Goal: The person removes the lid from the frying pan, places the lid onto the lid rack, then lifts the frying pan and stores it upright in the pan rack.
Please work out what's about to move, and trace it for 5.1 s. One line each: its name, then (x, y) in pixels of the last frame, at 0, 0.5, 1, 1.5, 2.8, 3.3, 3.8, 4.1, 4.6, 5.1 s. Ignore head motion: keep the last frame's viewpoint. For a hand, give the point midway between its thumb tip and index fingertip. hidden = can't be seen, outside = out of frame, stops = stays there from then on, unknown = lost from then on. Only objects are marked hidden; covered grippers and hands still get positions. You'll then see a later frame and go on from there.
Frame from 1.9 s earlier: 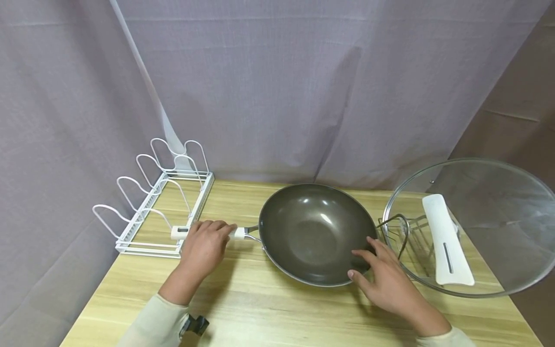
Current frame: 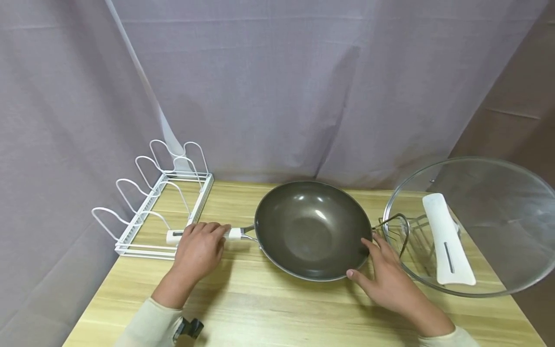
dark frying pan with white handle: (311, 231) (311, 230) (308, 227) (305, 223) (301, 218) (301, 219) (301, 217) (301, 217) (300, 212) (299, 209)
left hand: (237, 231) (236, 232) (233, 232) (232, 232) (230, 231) (221, 231) (219, 239) (221, 243) (224, 243) (226, 242)
right hand: (363, 253) (363, 255) (360, 249) (358, 243) (354, 235) (352, 242) (349, 246) (350, 241) (351, 233) (351, 227)

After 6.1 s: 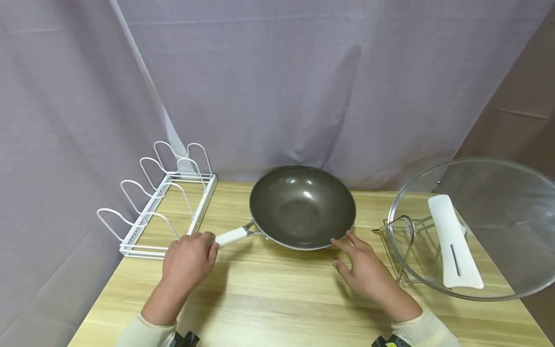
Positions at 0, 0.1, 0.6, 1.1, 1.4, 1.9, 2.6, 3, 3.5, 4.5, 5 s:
left hand: (224, 247) (224, 248) (229, 248) (235, 252) (237, 254) (234, 246) (239, 251) (244, 252) (252, 256) (278, 264) (291, 267)
right hand: (342, 249) (342, 249) (344, 243) (346, 236) (346, 234) (336, 247) (338, 243) (341, 240) (343, 236) (349, 228) (352, 223)

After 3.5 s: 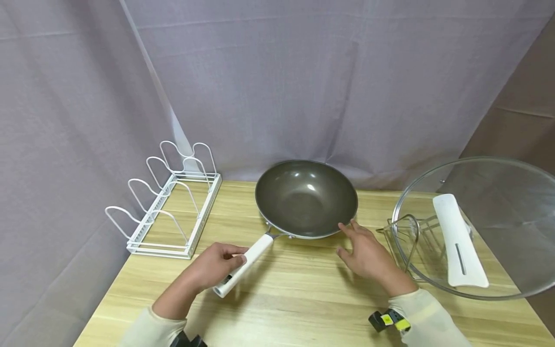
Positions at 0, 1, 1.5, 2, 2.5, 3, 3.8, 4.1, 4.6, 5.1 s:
left hand: (257, 254) (283, 262) (295, 265) (307, 268) (314, 269) (312, 268) (295, 265) (293, 263) (297, 258) (306, 256)
right hand: (347, 235) (353, 227) (356, 222) (357, 215) (358, 213) (357, 214) (354, 242) (345, 253) (329, 265) (315, 271)

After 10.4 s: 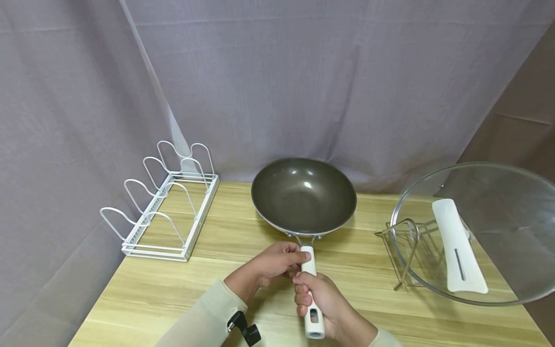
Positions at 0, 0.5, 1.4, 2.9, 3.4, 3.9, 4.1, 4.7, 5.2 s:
dark frying pan with white handle: (304, 198) (303, 196) (301, 191) (303, 187) (305, 187) stops
left hand: (317, 258) (317, 257) (319, 254) (323, 254) stops

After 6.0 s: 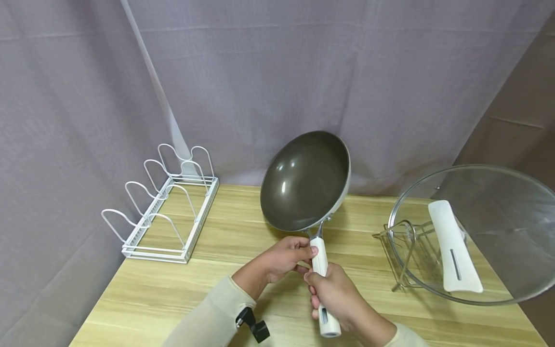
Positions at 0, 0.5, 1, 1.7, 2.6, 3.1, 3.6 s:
dark frying pan with white handle: (305, 182) (304, 181) (302, 180) (300, 179) (295, 177) (291, 176) (287, 176)

